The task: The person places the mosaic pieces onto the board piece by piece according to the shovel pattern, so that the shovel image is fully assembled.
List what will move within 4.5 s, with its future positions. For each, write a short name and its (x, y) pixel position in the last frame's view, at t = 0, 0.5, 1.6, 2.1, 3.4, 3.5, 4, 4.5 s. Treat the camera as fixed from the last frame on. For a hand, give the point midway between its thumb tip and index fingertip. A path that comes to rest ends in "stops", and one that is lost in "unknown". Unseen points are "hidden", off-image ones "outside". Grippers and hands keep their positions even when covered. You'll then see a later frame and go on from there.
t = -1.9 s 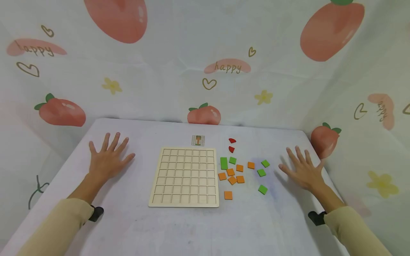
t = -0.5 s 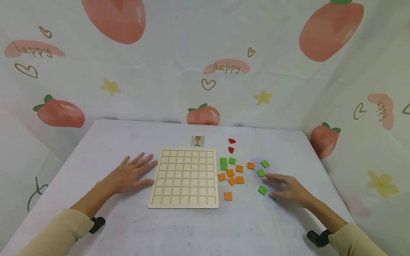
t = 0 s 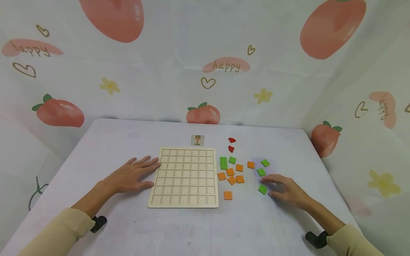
green square tile: (263, 189) (263, 189) (250, 184) (227, 186) (195, 199) stops
right hand: (264, 189) (262, 189) (250, 185) (226, 188) (191, 201) stops

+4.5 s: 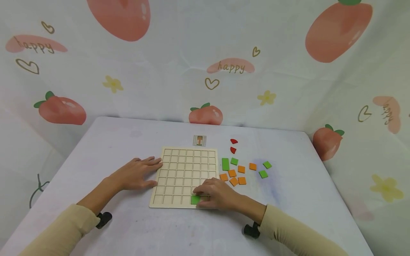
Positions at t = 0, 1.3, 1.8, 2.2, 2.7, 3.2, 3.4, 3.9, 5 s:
green square tile: (263, 174) (263, 174) (263, 173) (260, 171) (235, 174) (210, 186) (202, 191) (190, 199) (186, 200)
right hand: (193, 203) (263, 175) (263, 174) (259, 173) (234, 177) (208, 188) (200, 193) (187, 200) (182, 200)

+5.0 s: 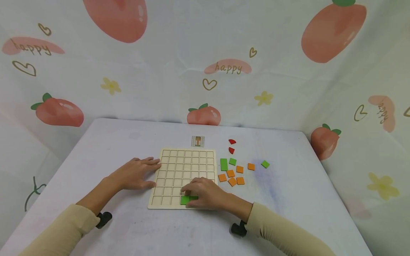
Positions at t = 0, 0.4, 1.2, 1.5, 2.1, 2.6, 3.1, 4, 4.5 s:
green square tile: (265, 164) (265, 164) (265, 164) (265, 164) (265, 164) (265, 164) (258, 161) (209, 176) (190, 188)
right hand: (180, 201) (180, 202) (213, 187) (242, 170) (265, 164) (267, 164) (259, 161) (208, 177) (187, 189)

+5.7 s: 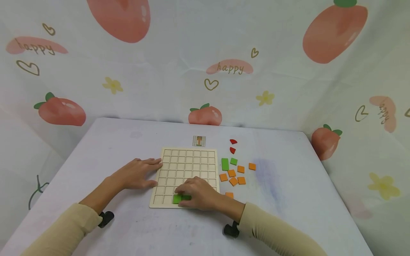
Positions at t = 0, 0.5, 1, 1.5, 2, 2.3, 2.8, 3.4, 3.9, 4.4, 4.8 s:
orange square tile: (252, 166) (252, 166) (252, 166) (252, 166) (252, 166) (252, 166) (252, 166) (253, 166) (250, 165) (235, 166) (216, 168)
right hand: (173, 201) (173, 201) (180, 199) (208, 187) (232, 174) (242, 168) (252, 166) (253, 166) (249, 165) (234, 165) (215, 168)

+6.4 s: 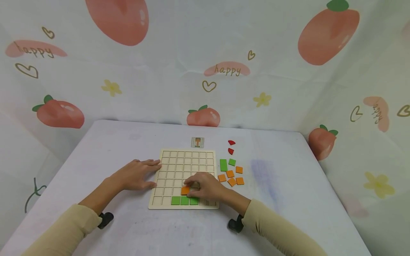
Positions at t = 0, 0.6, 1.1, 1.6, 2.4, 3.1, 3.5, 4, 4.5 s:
orange square tile: (239, 170) (239, 170) (239, 170) (239, 170) (239, 170) (239, 170) (240, 169) (239, 168) (229, 164)
right hand: (183, 191) (184, 191) (183, 191) (195, 185) (232, 170) (240, 169) (240, 169) (240, 168) (229, 163)

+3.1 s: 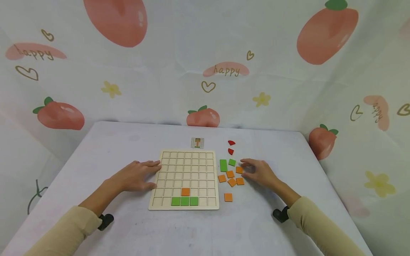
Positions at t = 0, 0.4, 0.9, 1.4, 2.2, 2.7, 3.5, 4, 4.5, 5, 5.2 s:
orange square tile: (239, 170) (239, 170) (239, 168) (229, 164) (199, 171) (188, 181) (186, 183) stops
right hand: (239, 169) (240, 169) (240, 168) (229, 163) (199, 171) (187, 179) (184, 183) (186, 182) (205, 179) (230, 181) (237, 183)

